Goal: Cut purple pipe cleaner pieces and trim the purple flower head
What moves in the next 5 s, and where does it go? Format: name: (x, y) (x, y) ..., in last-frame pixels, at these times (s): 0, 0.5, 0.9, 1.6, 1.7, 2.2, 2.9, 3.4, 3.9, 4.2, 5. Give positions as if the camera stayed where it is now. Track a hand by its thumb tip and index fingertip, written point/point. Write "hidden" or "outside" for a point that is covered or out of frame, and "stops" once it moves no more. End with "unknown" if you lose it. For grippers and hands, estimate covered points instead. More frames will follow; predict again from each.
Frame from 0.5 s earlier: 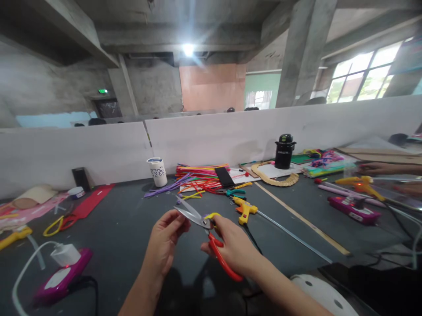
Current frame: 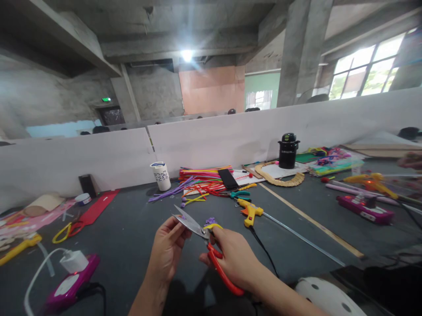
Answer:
right hand: (200, 257)/(213, 245) (200, 256)/(213, 248) (200, 253)/(211, 248) (202, 250)/(212, 246) (203, 248)/(214, 245) (201, 250)/(213, 246) (201, 254)/(215, 249) (201, 256)/(213, 247) (203, 254)/(215, 249) stops

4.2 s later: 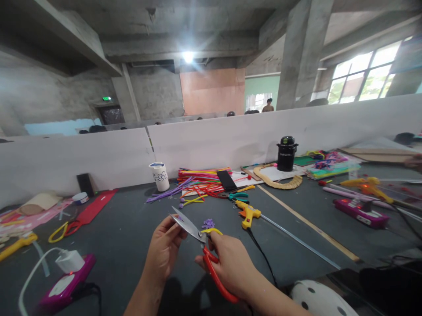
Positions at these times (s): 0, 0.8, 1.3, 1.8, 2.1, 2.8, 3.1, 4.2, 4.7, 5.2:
red and yellow handled scissors: (203, 237) (202, 238) (202, 239) (217, 222) (219, 220) (213, 224) (215, 219) (206, 234) stops
small purple pipe cleaner flower head: hidden hidden hidden (193, 223) (208, 234) (209, 236) (197, 225) hidden hidden hidden
left hand: (183, 223)/(182, 218) (183, 222)/(182, 218) (181, 223)/(180, 218) (195, 227)/(197, 231) (212, 240)/(213, 243) (214, 242)/(213, 242) (199, 228)/(197, 231) (183, 223)/(182, 221) (184, 223)/(183, 222) (185, 224)/(185, 224)
right hand: (199, 254)/(210, 251) (198, 254)/(211, 252) (196, 255)/(211, 254) (211, 236)/(215, 241) (213, 234)/(211, 235) (214, 240)/(215, 241) (214, 232)/(220, 230) (199, 255)/(217, 245) stops

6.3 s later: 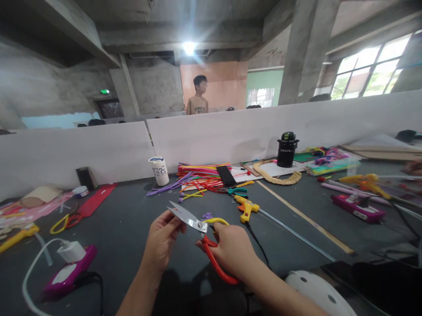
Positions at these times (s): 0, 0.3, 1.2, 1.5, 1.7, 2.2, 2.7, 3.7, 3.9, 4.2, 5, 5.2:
red and yellow handled scissors: (202, 227) (203, 228) (205, 226) (203, 230) (202, 230) (202, 229) (208, 225) (215, 216) (214, 218) (214, 218) (208, 218) (205, 223)
small purple pipe cleaner flower head: hidden hidden hidden hidden hidden hidden (181, 214) (208, 230) (208, 229) (210, 234) (186, 216) hidden
left hand: (183, 216)/(182, 214) (183, 217)/(182, 215) (182, 216)/(182, 219) (182, 218)/(181, 216) (183, 219)/(183, 218) (183, 218)/(182, 217) (181, 216)/(181, 217) (209, 231)/(209, 234) (208, 230)/(210, 238) (212, 238)/(213, 242) (190, 216)/(189, 218) (183, 214)/(184, 215)
right hand: (198, 241)/(215, 240) (196, 240)/(214, 240) (197, 245)/(214, 239) (196, 246)/(212, 242) (195, 246)/(212, 244) (195, 246)/(212, 244) (198, 240)/(213, 240) (214, 230)/(212, 229) (213, 234)/(213, 233) (213, 234)/(213, 234) (205, 232)/(214, 225) (199, 239)/(212, 233)

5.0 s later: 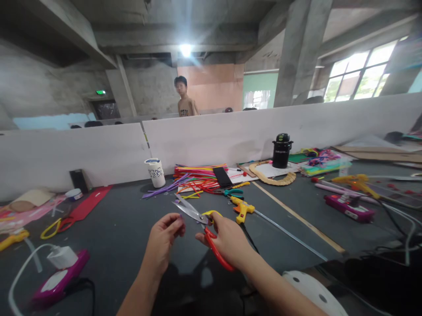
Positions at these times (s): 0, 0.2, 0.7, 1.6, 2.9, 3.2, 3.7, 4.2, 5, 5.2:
red and yellow handled scissors: (203, 220) (200, 226) (197, 229) stops
right hand: (200, 234)/(209, 227) (194, 242)/(207, 236) (191, 245)/(206, 239) stops

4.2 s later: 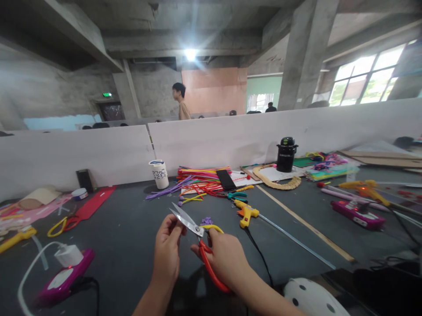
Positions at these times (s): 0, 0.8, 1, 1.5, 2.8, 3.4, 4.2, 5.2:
red and yellow handled scissors: (199, 232) (200, 232) (200, 232) (200, 232) (217, 221) stops
left hand: (183, 221)/(182, 219) (184, 221)/(183, 219) (183, 220)/(182, 218) (183, 221)/(182, 217) (210, 238)/(208, 244) (203, 230)/(202, 237) (202, 234)/(202, 238) (207, 237)/(206, 242)
right hand: (194, 244)/(209, 243) (195, 244)/(208, 244) (195, 244)/(209, 244) (195, 244)/(209, 244) (212, 236)/(213, 236) (210, 235)/(211, 235) stops

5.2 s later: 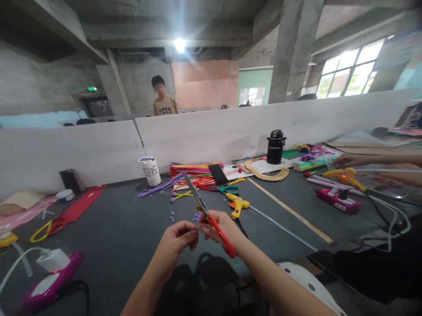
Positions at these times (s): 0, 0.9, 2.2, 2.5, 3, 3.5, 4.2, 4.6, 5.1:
red and yellow handled scissors: (206, 215) (193, 226) (200, 221) (207, 211) (199, 200) (196, 195) (204, 215) (196, 223) (196, 223)
small purple pipe cleaner flower head: (197, 228) hidden (179, 216) (197, 224) (195, 218) (192, 210) (181, 206) (173, 207) (174, 208)
left hand: (197, 232)/(196, 236) (171, 217)/(171, 216) (177, 218)/(177, 219) (197, 231)/(198, 236) (195, 220)/(196, 221) (193, 210)/(193, 210) (182, 206)/(183, 210) (179, 208)/(176, 209) (177, 209)/(175, 208)
right hand: (198, 227)/(202, 229) (188, 237)/(200, 233) (191, 232)/(198, 236) (198, 225)/(200, 226) (194, 216)/(195, 219) (192, 207)/(192, 209) (199, 231)/(209, 224) (188, 239)/(199, 231) (187, 240)/(202, 232)

